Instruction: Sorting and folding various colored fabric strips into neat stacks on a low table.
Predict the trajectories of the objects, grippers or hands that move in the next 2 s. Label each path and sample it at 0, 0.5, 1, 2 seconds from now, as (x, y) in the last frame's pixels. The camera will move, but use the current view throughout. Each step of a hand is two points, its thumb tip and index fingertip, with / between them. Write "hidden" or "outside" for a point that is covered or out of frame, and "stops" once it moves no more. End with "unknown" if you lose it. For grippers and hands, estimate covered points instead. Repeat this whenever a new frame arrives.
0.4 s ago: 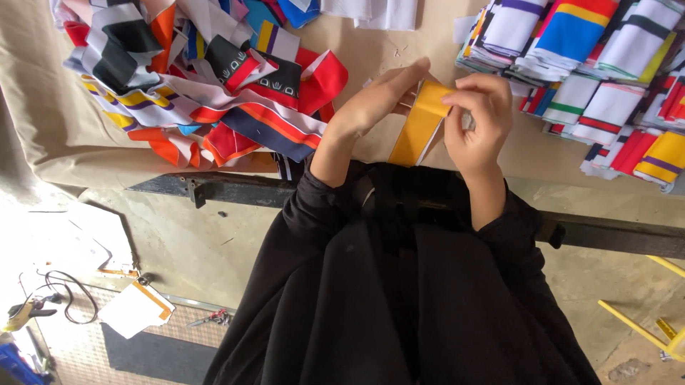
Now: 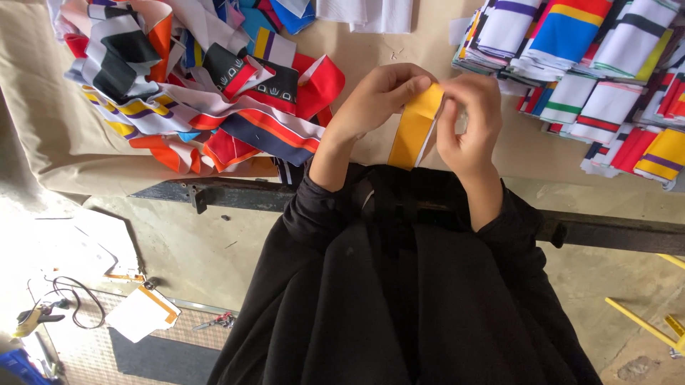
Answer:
yellow fabric strip: (416, 123) (413, 118) (425, 125) (427, 112)
left hand: (425, 81)/(432, 90) (428, 77)/(435, 75) (430, 85)/(441, 68) (437, 79)/(438, 64)
right hand: (446, 100)/(442, 86) (430, 105)/(442, 82) (446, 102)/(448, 95) (453, 93)/(442, 81)

